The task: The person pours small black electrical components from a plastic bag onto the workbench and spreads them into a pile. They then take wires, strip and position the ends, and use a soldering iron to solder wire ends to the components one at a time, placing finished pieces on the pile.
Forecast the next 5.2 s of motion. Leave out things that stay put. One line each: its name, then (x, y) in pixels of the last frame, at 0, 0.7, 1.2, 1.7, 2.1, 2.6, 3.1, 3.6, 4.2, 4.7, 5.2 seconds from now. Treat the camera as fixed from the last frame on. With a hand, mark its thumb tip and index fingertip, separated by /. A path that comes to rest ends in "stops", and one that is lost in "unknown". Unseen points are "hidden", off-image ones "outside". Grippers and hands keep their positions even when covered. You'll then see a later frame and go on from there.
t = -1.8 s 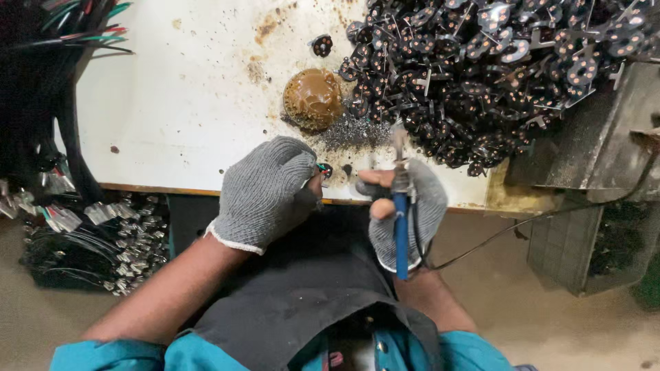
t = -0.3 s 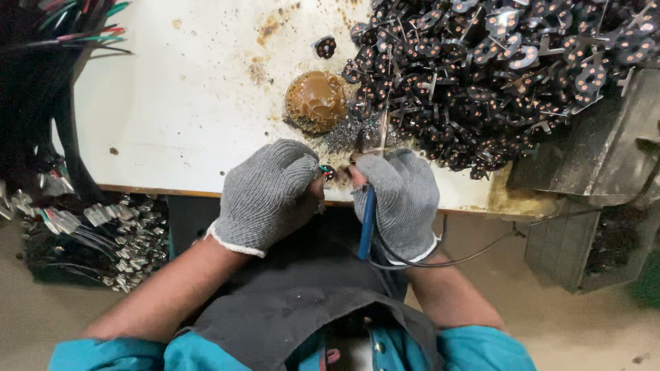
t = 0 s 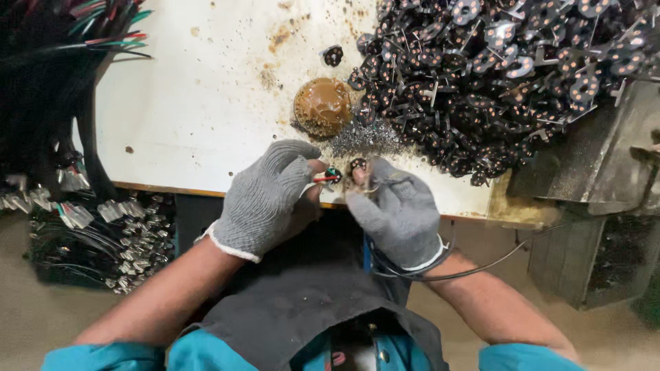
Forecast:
blue-handled soldering iron: (367, 247) (385, 198) (383, 190) (376, 192) (377, 193) (388, 208) (414, 216) (388, 233) (422, 220) (404, 214) (398, 215)
black cable with red and green wire ends: hidden hidden hidden hidden hidden (279, 183) (335, 207) (336, 209) (336, 206) (329, 210) (330, 210)
small round black component with copper contacts: (358, 166) (349, 170) (343, 172) stops
left hand: (313, 193)/(316, 169) (376, 146)/(397, 116) (115, 133)/(76, 117) (85, 111)/(55, 99) (84, 94)/(60, 83) (266, 189)/(277, 179) (320, 218)/(333, 203) (330, 218)/(329, 208) (332, 215)/(336, 204) (331, 214)/(327, 214) (327, 220)/(324, 215)
right hand: (361, 196)/(353, 191) (385, 163)/(381, 165) (339, 184)/(357, 170) (334, 182)/(356, 169) (336, 184)/(357, 172) (334, 193)/(359, 173) (354, 208)/(358, 199) (353, 231)/(359, 222) (357, 211)/(368, 200) (347, 216)/(353, 208) (343, 218)/(351, 209)

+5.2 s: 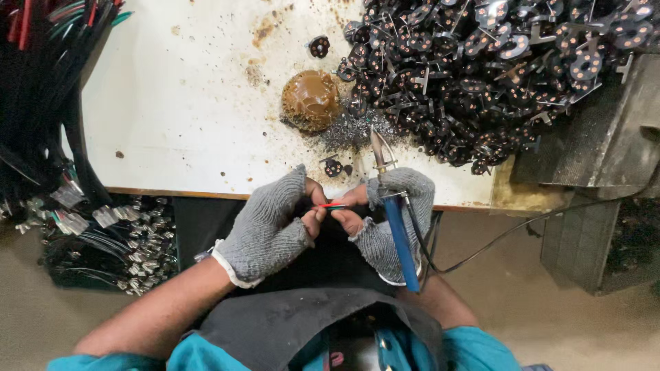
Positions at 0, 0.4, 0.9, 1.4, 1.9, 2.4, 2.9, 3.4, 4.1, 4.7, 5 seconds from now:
blue-handled soldering iron: (393, 208) (397, 209) (396, 217) (380, 185) (378, 193) (374, 222) (365, 222) (360, 226) (360, 227) (394, 204) (386, 192)
black cable with red and green wire ends: (322, 206) (315, 210) (308, 209) (254, 106) (305, 181) (317, 175) stops
left hand: (318, 216)/(316, 211) (321, 226)/(316, 211) (320, 216)/(308, 207) (278, 112)/(261, 111) (310, 193)/(308, 181) (316, 187)/(309, 176) (319, 181)/(307, 175) (318, 180)/(307, 175) (321, 180)/(307, 175) stops
right hand: (336, 213)/(344, 204) (340, 212)/(346, 206) (342, 211)/(348, 207) (341, 168)/(365, 162) (332, 198)/(350, 168) (349, 216)/(358, 202) (348, 219)/(348, 201) (349, 223)/(344, 205) (352, 226)/(346, 209) (368, 208)/(370, 187) (351, 181)/(359, 169)

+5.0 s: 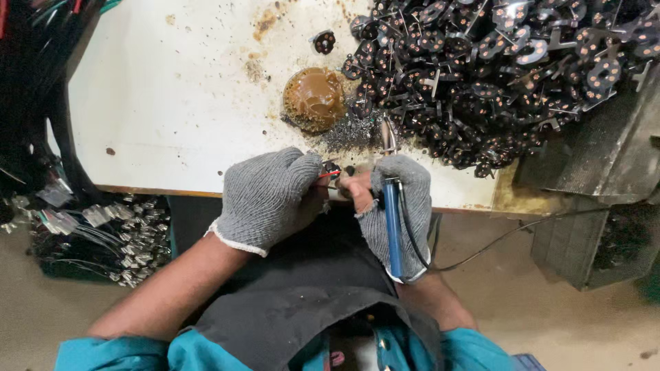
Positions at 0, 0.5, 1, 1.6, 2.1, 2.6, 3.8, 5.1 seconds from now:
blue-handled soldering iron: (391, 198) (384, 190) (395, 196) (396, 204) (389, 190) (389, 187) (359, 210) (366, 200)
black cable with red and green wire ends: (322, 176) (319, 177) (320, 188) (322, 192) (249, 107) (243, 99) (323, 203) (320, 176)
small round black component with copper contacts: (331, 169) (327, 168) (333, 170) (327, 158) (259, 66) (256, 61) (330, 201) (325, 170)
left hand: (324, 179)/(307, 182) (322, 196)/(317, 174) (326, 194)/(321, 191) (329, 211)/(323, 202) (274, 111)/(256, 109) (276, 101)/(257, 104) (312, 241)/(304, 227) (317, 184)/(309, 177)
right hand: (355, 186)/(363, 173) (343, 182)/(347, 167) (339, 202)/(351, 189) (345, 200)/(368, 189) (345, 171)/(361, 167) (346, 172)/(371, 166) (333, 199)/(331, 191) (322, 189)/(338, 169)

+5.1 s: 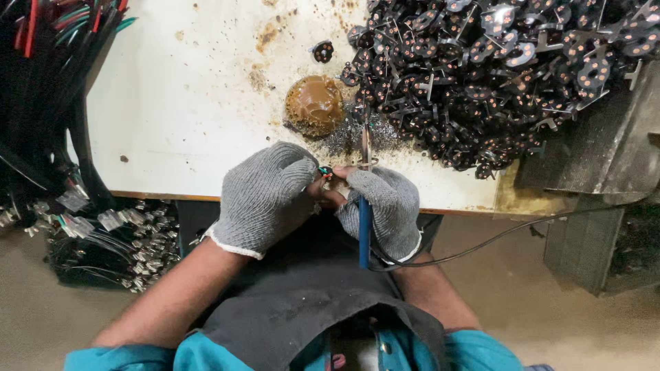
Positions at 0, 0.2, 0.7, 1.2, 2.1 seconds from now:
blue-handled soldering iron: (365, 201) (372, 205) (365, 231) (356, 230) (357, 233)
right hand: (323, 191)/(337, 171) (331, 208)/(345, 175) (345, 221)/(347, 201) (344, 225)/(342, 209) (346, 233)/(343, 218)

